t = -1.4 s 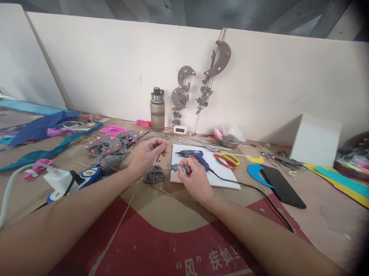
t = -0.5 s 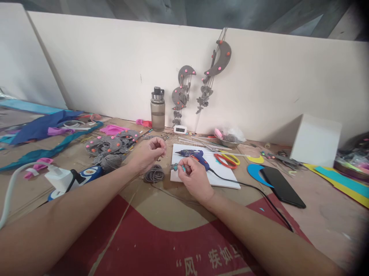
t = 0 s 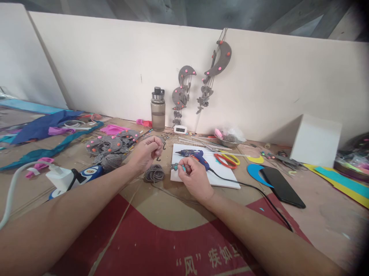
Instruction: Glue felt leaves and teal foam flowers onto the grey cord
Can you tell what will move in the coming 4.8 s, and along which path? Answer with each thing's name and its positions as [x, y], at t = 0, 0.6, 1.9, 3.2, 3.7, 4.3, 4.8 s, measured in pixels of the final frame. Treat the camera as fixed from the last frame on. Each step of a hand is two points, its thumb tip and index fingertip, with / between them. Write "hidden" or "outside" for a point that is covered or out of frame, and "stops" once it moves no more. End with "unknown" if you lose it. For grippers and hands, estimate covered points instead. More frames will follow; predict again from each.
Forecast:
blue hot glue gun: [196, 155] [196, 155] [196, 155] [196, 155] [196, 155] [194, 155] [198, 137]
teal foam flower with grey felt: [175, 166] [178, 164] [179, 164] [177, 165] [176, 156] [170, 151] [166, 146]
left hand: [162, 147]/[159, 146] [175, 160]/[177, 162] [178, 163]/[177, 165] [178, 163]/[176, 165] [174, 156]/[171, 157] [170, 153]/[166, 152] [166, 149]/[160, 150]
right hand: [180, 168]/[180, 169] [182, 164]/[181, 166] [183, 163]/[182, 165] [181, 162]/[179, 163] [184, 159]/[182, 157] [199, 163]/[202, 163] [197, 151]/[199, 145]

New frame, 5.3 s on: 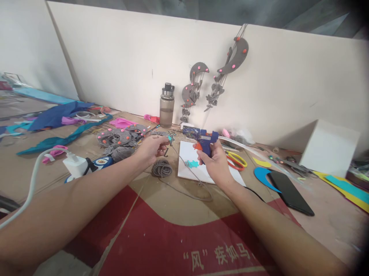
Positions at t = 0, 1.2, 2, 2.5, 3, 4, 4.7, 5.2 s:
blue hot glue gun: [202, 139] [196, 146] [196, 147] [196, 147] [197, 147] [204, 142] hidden hidden
left hand: [171, 140]/[167, 141] [173, 140]/[168, 141] [173, 139]/[166, 141] [173, 140]/[167, 141] [173, 140]/[166, 142] [172, 141]/[167, 141] [180, 145]/[172, 144] [180, 144]/[172, 142]
right hand: [199, 151]/[203, 141] [195, 157]/[196, 147] [195, 157]/[197, 148] [195, 157]/[197, 150] [195, 157]/[197, 149] [200, 151]/[202, 148] [187, 153]/[193, 147] [185, 145]/[184, 146]

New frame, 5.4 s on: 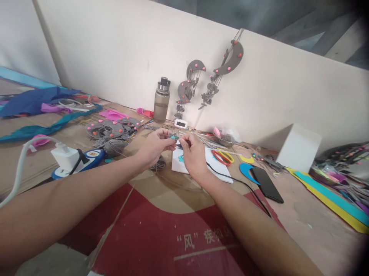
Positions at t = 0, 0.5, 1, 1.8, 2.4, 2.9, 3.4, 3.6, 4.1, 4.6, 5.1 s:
teal foam flower with grey felt: [174, 138] [177, 142] [179, 143] [179, 146] [176, 144] [177, 142] [180, 144] [179, 144] [179, 145] [177, 144] [178, 147]
left hand: [179, 140]/[172, 136] [181, 146]/[179, 143] [184, 147]/[181, 147] [185, 149]/[183, 150] [177, 147]/[178, 148] [180, 145]/[177, 149] [180, 148]/[181, 148] [179, 146]/[179, 147] [180, 148]/[179, 149] [178, 146]/[175, 145] [180, 146]/[179, 147]
right hand: [182, 139]/[180, 143] [185, 140]/[183, 147] [183, 141]/[185, 149] [182, 142]/[184, 152] [182, 141]/[180, 152] [182, 144]/[181, 145] [186, 144]/[185, 147] [184, 144]/[183, 146] [183, 146]/[183, 147] [182, 145]/[181, 143] [181, 147]/[179, 147]

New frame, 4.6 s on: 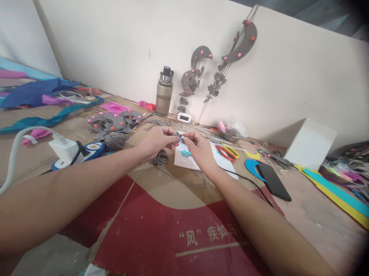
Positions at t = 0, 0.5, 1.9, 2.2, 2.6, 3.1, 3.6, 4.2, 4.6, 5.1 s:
teal foam flower with grey felt: [180, 137] [181, 141] [181, 139] [182, 138] [183, 139] [182, 138] [182, 142] [183, 143] [182, 144] [174, 133]
left hand: [181, 139]/[178, 139] [184, 140]/[182, 141] [181, 136]/[177, 138] [184, 136]/[180, 139] [185, 137]/[183, 139] [184, 135]/[180, 140] [184, 139]/[183, 142] [185, 140]/[183, 143] [184, 144]/[182, 145] [175, 132]/[173, 133]
right hand: [186, 138]/[184, 136] [185, 140]/[183, 141] [185, 142]/[183, 143] [186, 141]/[184, 145] [186, 141]/[184, 145] [184, 142]/[184, 144] [187, 141]/[188, 144] [187, 141]/[185, 143] [186, 143]/[184, 145] [184, 143]/[181, 142]

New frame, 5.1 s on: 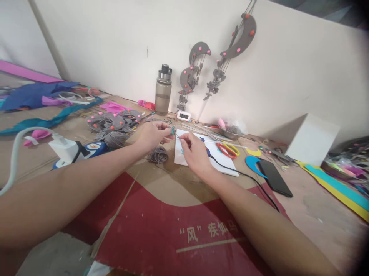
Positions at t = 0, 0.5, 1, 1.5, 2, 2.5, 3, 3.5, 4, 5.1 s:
blue hot glue gun: [203, 146] [203, 146] [203, 146] [203, 146] [203, 146] [203, 146] [203, 146] [203, 146] [203, 146] [198, 140]
teal foam flower with grey felt: [173, 131] [161, 120] [156, 117] [164, 119] [172, 116] [159, 89] [148, 110] [150, 110] [140, 109] [174, 116]
grey cord: [157, 156] [157, 155] [154, 153] [156, 155] [160, 154] [167, 154] [163, 153] [162, 154] [155, 163] [158, 161]
left hand: [174, 130]/[172, 132] [161, 118]/[159, 120] [157, 116]/[154, 117] [164, 118]/[163, 120] [171, 117]/[171, 119] [158, 90]/[160, 88] [146, 112]/[145, 111] [148, 112]/[147, 112] [139, 110]/[138, 110] [174, 115]/[171, 119]
right hand: [184, 141]/[180, 140] [187, 141]/[186, 147] [215, 167]/[209, 172] [211, 144]/[210, 151] [185, 148]/[186, 135] [187, 155]/[176, 163] [162, 223]/[153, 215] [147, 275]/[143, 261] unknown

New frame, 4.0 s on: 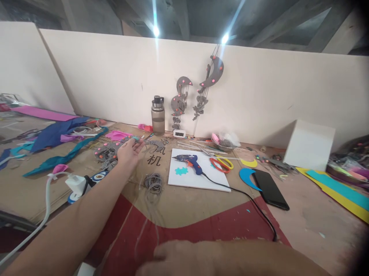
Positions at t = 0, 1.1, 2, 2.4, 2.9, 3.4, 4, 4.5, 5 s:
blue hot glue gun: [190, 161] [190, 159] [189, 152] [189, 153] stops
teal foam flower with grey felt: [137, 140] [163, 145] stops
left hand: [136, 140]/[135, 140] [163, 145]/[162, 147] [165, 145]/[164, 149] stops

